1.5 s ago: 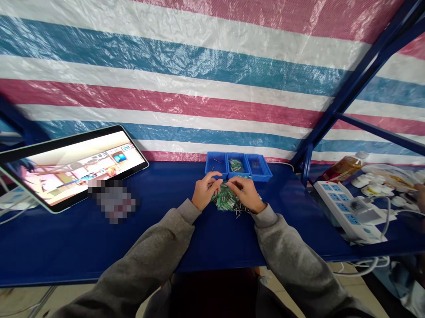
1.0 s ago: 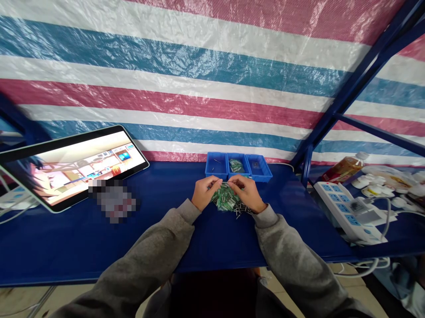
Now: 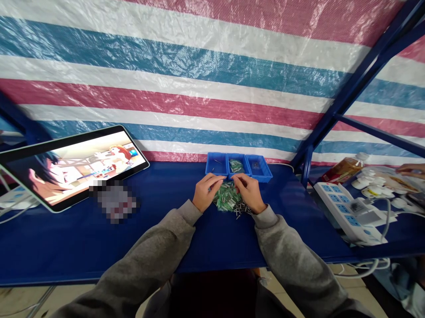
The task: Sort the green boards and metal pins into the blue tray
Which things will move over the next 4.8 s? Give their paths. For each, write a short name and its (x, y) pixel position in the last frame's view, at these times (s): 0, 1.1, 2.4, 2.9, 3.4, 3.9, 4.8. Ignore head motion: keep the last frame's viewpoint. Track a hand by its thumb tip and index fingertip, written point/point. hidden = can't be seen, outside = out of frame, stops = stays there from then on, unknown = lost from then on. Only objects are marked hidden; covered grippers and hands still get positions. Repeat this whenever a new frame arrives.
left hand: (222, 182)/(226, 180) (229, 204)/(230, 190) (230, 196)/(228, 188) (226, 198)/(227, 189) (227, 194)/(227, 193) (223, 180)/(225, 180) (223, 180)/(223, 178)

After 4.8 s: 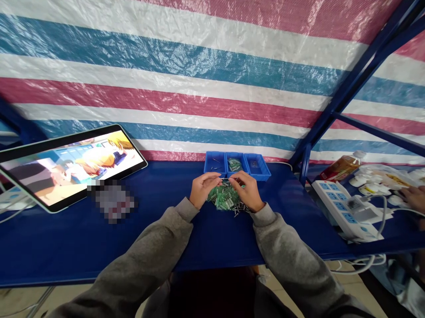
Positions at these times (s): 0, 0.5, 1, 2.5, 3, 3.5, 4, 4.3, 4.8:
left hand: (221, 179)/(221, 177) (220, 179)/(219, 188) (221, 181)/(221, 176) (223, 182)/(223, 180) (224, 183)/(223, 183) (224, 181)/(222, 179) stops

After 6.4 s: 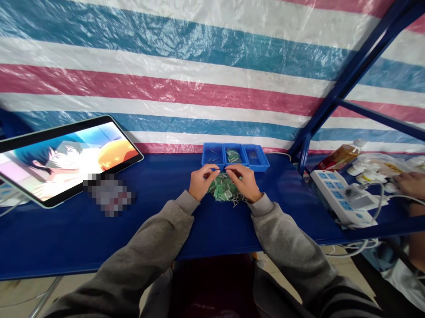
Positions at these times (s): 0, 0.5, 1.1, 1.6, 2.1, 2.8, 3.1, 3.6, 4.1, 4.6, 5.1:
small metal pin: (221, 170) (223, 172) (213, 157) hidden hidden hidden hidden hidden hidden hidden hidden
small metal pin: hidden hidden hidden hidden hidden (223, 171) (224, 171) (216, 167) (222, 170) stops
left hand: (220, 171)/(219, 170) (223, 174)/(221, 169) (212, 159)/(215, 156) (225, 185)/(217, 185) (221, 179)/(218, 182) (221, 173)/(220, 172) (222, 173)/(221, 169) (216, 166)/(217, 164) (221, 171)/(221, 170) (220, 170)/(219, 168) (218, 167)/(216, 168)

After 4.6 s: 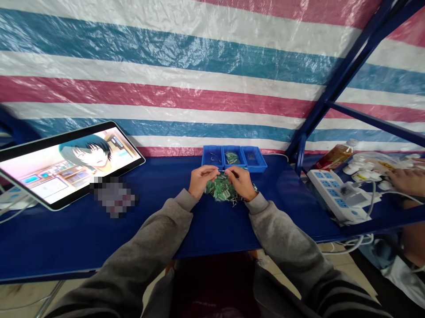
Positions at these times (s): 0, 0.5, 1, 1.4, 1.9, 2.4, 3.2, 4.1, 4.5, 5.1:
small metal pin: (221, 172) (219, 170) (221, 167) (219, 170) (213, 152) hidden hidden hidden hidden hidden
green board in clear wrapper: hidden hidden hidden hidden hidden hidden hidden hidden (220, 180) (220, 168)
left hand: (219, 171)/(218, 170) (216, 168)/(215, 169) (219, 172)/(222, 167) (219, 172)/(219, 169) (211, 152)/(212, 152) (219, 193)/(221, 177) (222, 187)/(220, 181) (224, 189)/(219, 186) (221, 180)/(219, 181) (221, 172)/(215, 166)

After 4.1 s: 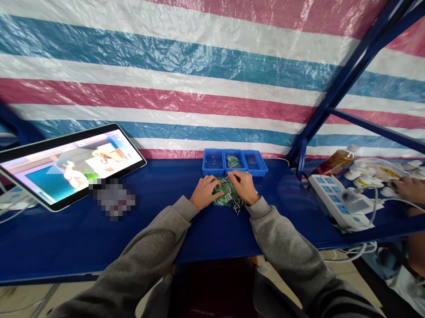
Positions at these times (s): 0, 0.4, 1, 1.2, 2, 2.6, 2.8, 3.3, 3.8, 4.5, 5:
green board in clear wrapper: hidden (221, 183) (221, 172) (222, 173) (222, 176) (221, 176) (222, 174) (222, 176) (222, 174) hidden hidden
left hand: (225, 192)/(220, 190) (222, 183)/(219, 184) (222, 175)/(216, 169) (221, 175)/(216, 167) (222, 180)/(219, 181) (215, 171)/(216, 182) (220, 177)/(217, 172) (220, 176)/(216, 186) (219, 175)/(217, 171) (212, 170)/(213, 172) (223, 194)/(214, 191)
right hand: (228, 172)/(228, 182) (229, 172)/(228, 179) (226, 175)/(229, 181) (231, 172)/(224, 173) (229, 174)/(228, 166) (230, 174)/(227, 174) (228, 172)/(228, 174) (229, 176)/(223, 173) (226, 174)/(227, 179) (238, 164)/(240, 161) (234, 172)/(232, 172)

